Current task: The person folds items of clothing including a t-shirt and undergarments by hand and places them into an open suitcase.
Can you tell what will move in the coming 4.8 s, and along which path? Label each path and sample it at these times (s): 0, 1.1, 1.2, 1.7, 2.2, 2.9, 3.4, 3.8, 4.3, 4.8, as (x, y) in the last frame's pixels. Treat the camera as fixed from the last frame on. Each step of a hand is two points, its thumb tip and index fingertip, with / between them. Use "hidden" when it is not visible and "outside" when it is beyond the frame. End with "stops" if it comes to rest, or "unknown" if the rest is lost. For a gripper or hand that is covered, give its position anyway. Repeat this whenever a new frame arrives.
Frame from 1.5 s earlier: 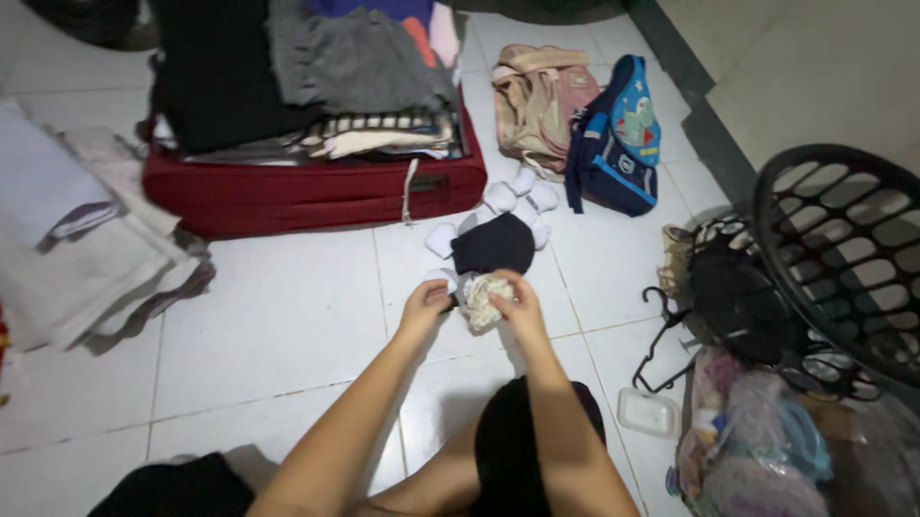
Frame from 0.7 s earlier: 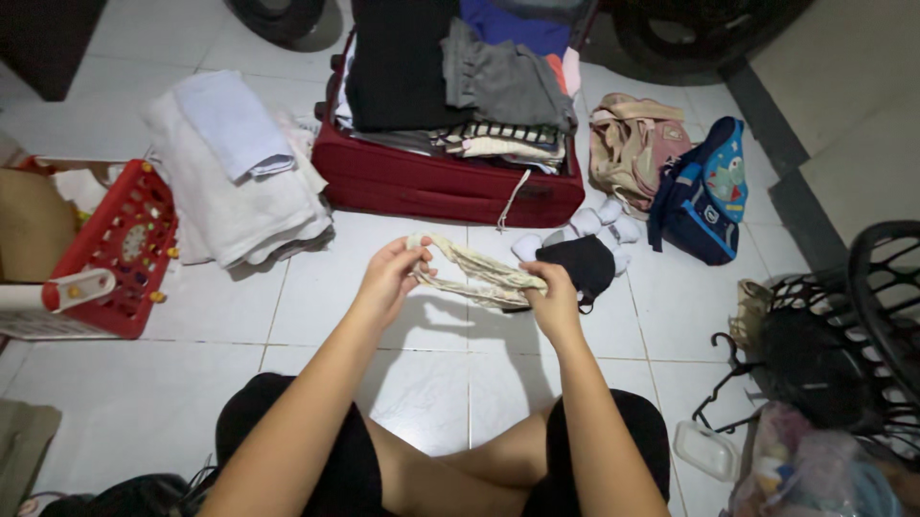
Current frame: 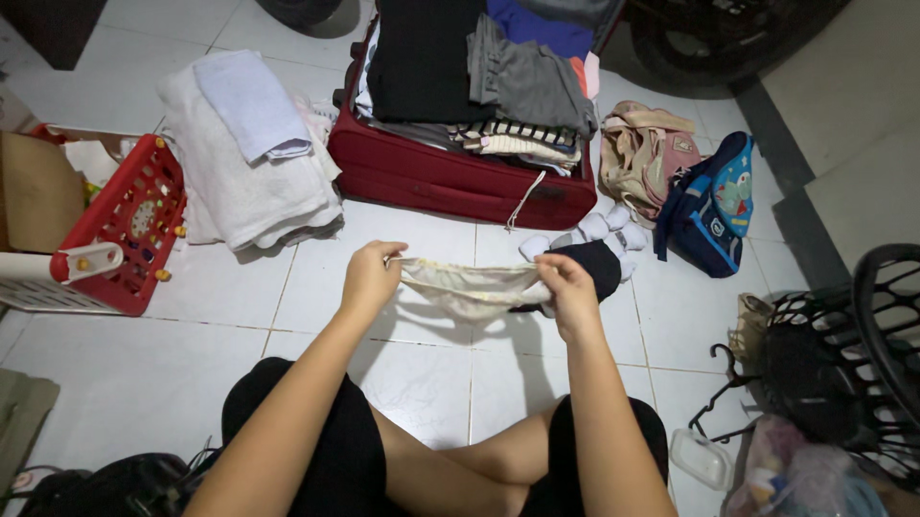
cream patterned underwear: (469, 289) (450, 330) (453, 330) (455, 326) (474, 291) (588, 290) (613, 280) (769, 295) outside (887, 359)
black bra: (592, 267) (592, 267) (592, 267) (592, 267) (592, 267) (572, 269) (586, 271) (706, 301) outside (895, 400)
white and black socks: (522, 292) (522, 292) (522, 292) (522, 292) (522, 292) (527, 298) (536, 294) (618, 277) (908, 299) hidden
left hand: (394, 261)/(403, 248) (407, 324)/(412, 315) (428, 318)/(436, 304) (440, 301)/(436, 283) (470, 295)/(472, 286) (530, 316)/(530, 274) (536, 304)/(539, 280) (631, 284)/(634, 279) outside/(913, 314) (809, 310)/(830, 287)
right hand: (542, 269)/(537, 260) (496, 332)/(488, 323) (480, 323)/(472, 311) (459, 310)/(464, 313) (475, 291)/(499, 262) (594, 291)/(595, 289) (630, 282)/(628, 278) (787, 307)/(797, 293) outside outside

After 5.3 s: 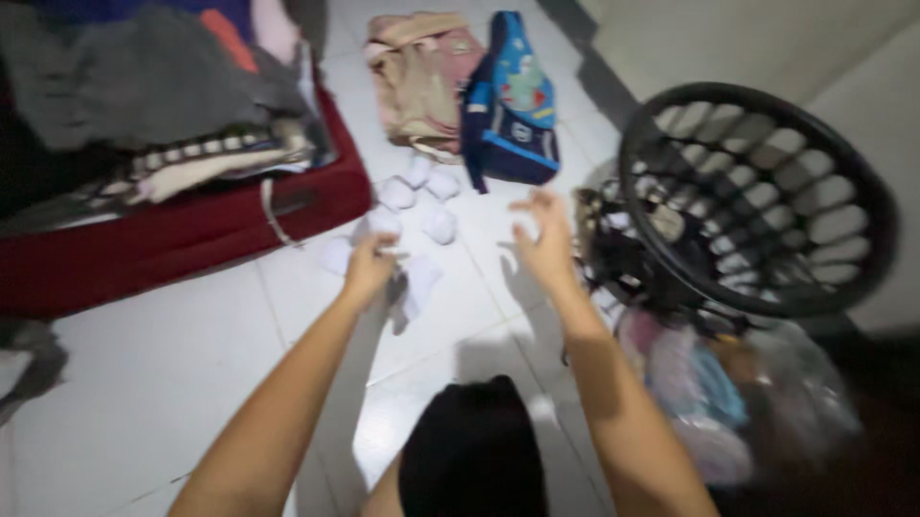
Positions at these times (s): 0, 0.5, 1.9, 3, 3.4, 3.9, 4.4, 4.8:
bunch of rolled white socks: (404, 215) (390, 228) (583, 186) (508, 138) stops
black laundry basket: (740, 204) (740, 204) (740, 204) (645, 144) (504, 100) (510, 98) (489, 116) (525, 125)
beige bra: (588, 218) (588, 218) (588, 218) (588, 218) (588, 218) (617, 217) (612, 218) (740, 150)
black and white striped t-shirt: hidden hidden hidden (665, 263) (665, 263) (665, 263) (663, 247) (722, 191)
left hand: (393, 257)/(394, 238) (386, 311)/(394, 277) (521, 197)/(514, 172) (543, 189)/(525, 158) (429, 155)/(399, 127) (442, 158)/(407, 131) (409, 183)/(387, 165) (455, 196)/(428, 162)
right hand: (518, 230)/(515, 208) (425, 248)/(430, 222) (628, 194)/(644, 173) (708, 225)/(779, 201) (583, 180)/(621, 154) (571, 251)/(581, 241) (609, 246)/(606, 241) (808, 177)/(815, 165)

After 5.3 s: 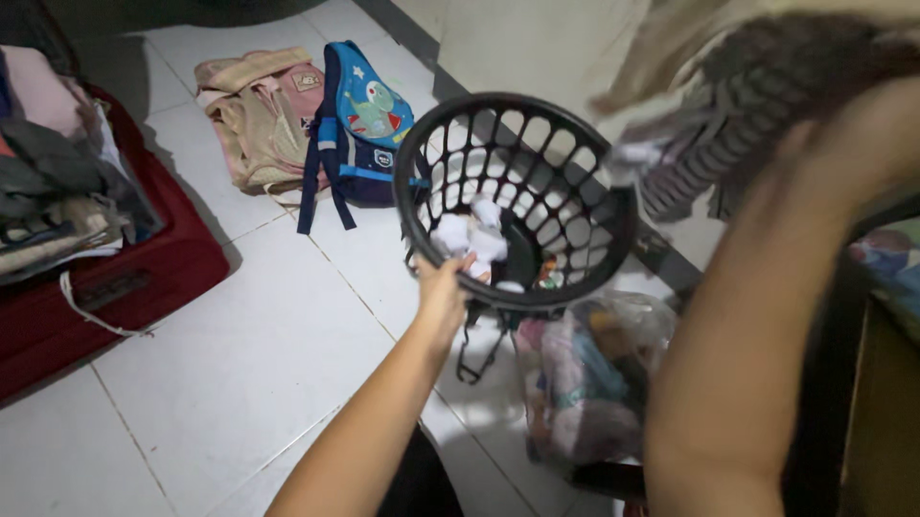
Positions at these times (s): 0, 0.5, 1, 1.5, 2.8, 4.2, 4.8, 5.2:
black laundry basket: (513, 204) (525, 187) stops
beige bra: (719, 36) (484, 27) (161, 317) (104, 488) (543, 137) (508, 227) stops
black and white striped t-shirt: (733, 129) (434, 216) (201, 418) (231, 435) (231, 435) outside outside outside
left hand: (462, 261)/(427, 239) (402, 248)/(349, 178) (56, 479)/(95, 439) outside/(68, 456) (365, 340)/(362, 285) outside outside outside
right hand: outside/(893, 26) outside (250, 250)/(238, 238) outside (551, 189)/(567, 125) outside (140, 336)/(114, 303) (275, 494)/(250, 471)

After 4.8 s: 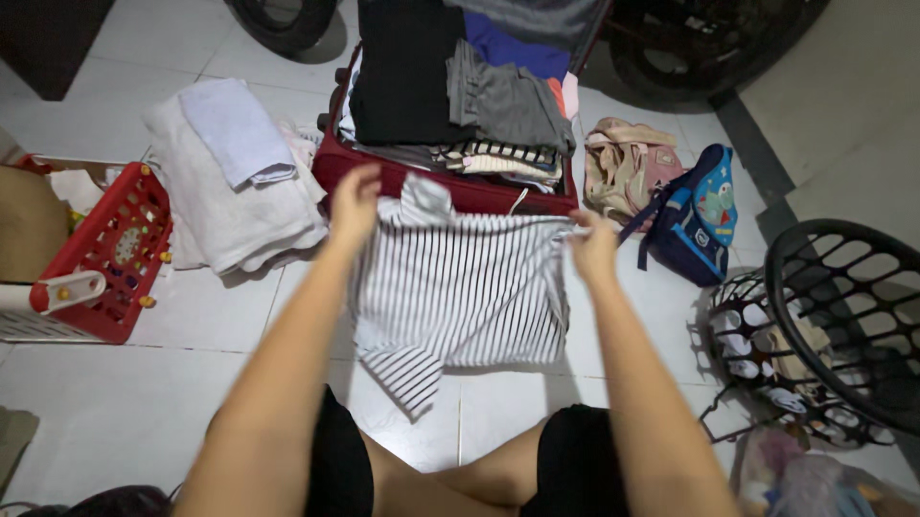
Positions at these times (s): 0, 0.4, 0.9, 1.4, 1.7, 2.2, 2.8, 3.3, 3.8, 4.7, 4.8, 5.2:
black and white striped t-shirt: (463, 292) (460, 312) (470, 287) (473, 311) (474, 264) (462, 298) (462, 306) (461, 310) (462, 314) stops
left hand: (375, 194)/(375, 168) (391, 408)/(420, 371) (409, 303)/(409, 299) (402, 258)/(396, 242) (397, 198)/(393, 177) (386, 327)/(393, 327) (389, 327)/(373, 306) (382, 317)/(373, 297) (370, 327)/(374, 316) (412, 292)/(414, 278) (413, 286)/(413, 273) (409, 280)/(410, 265)
right hand: (569, 235)/(573, 213) (527, 374)/(523, 350) (539, 332)/(540, 327) (595, 280)/(595, 282) (610, 227)/(608, 221) (551, 342)/(544, 335) (545, 339)/(561, 320) (546, 342)/(540, 331) (552, 352)/(549, 342) (533, 307)/(528, 286) (535, 302)/(529, 281) (542, 295)/(540, 286)

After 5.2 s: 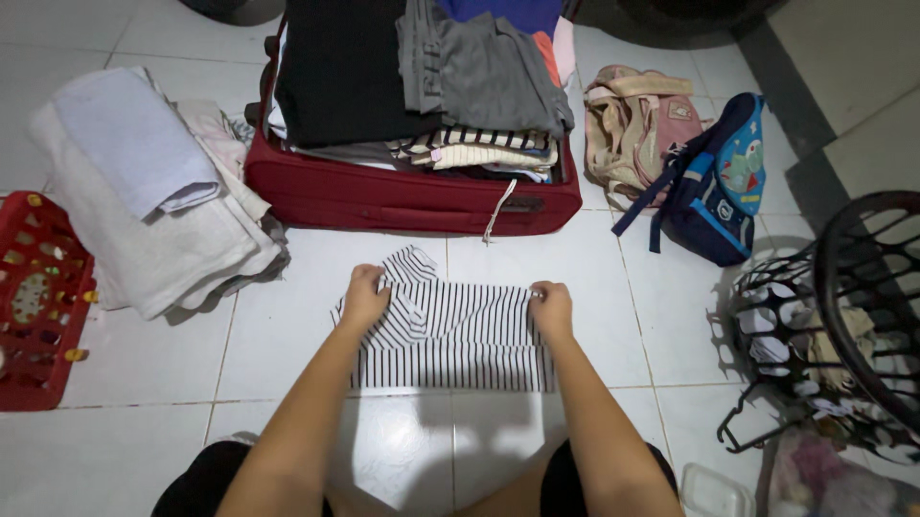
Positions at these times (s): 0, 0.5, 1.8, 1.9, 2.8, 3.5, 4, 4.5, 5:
black and white striped t-shirt: (451, 333) (446, 344) (448, 329) (449, 329) (418, 331) (393, 326) (405, 333) (400, 328) (481, 335)
left hand: (384, 291)/(383, 273) (365, 339)/(362, 340) (391, 336)/(394, 323) (395, 338)/(393, 322) (391, 306)/(400, 304) (376, 309)/(371, 288) (394, 350)/(391, 309) (379, 303)/(394, 312) (468, 351)/(469, 306)
right hand: (538, 298)/(535, 287) (544, 347)/(544, 329) (541, 326)/(553, 322) (540, 328)/(552, 323) (457, 297)/(467, 282) (401, 335)/(416, 300) (412, 333)/(436, 303) (416, 334)/(421, 312) (536, 330)/(514, 348)

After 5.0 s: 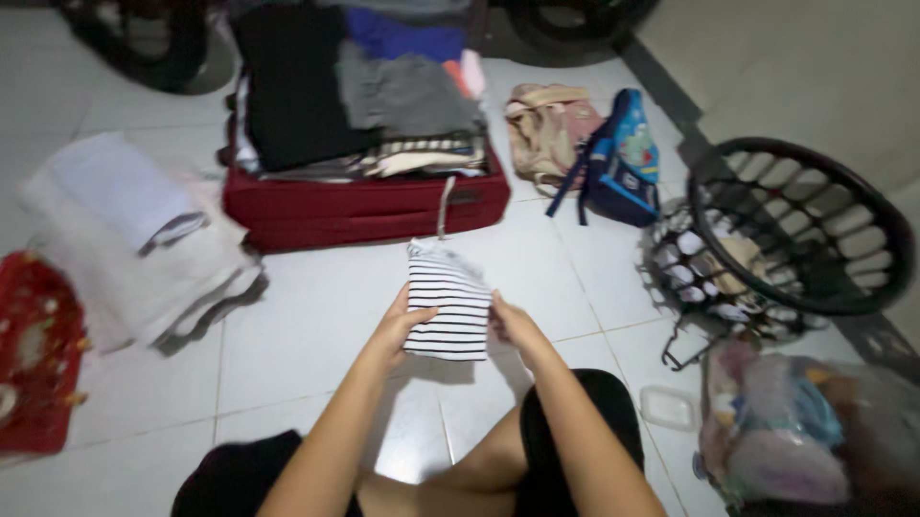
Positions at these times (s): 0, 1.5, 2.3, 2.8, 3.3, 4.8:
black and white striped t-shirt: (447, 304) (658, 242) (590, 263) stops
left hand: (436, 313)/(432, 281) (642, 259)/(624, 226) (541, 312)/(528, 287) (555, 263)/(539, 218) (434, 198)/(434, 147) (385, 129)/(362, 104)
right hand: (492, 293)/(479, 316) (683, 239)/(697, 214) (671, 285)/(665, 269) (708, 257)/(716, 223) (593, 233)/(596, 203) (443, 162)/(450, 119)

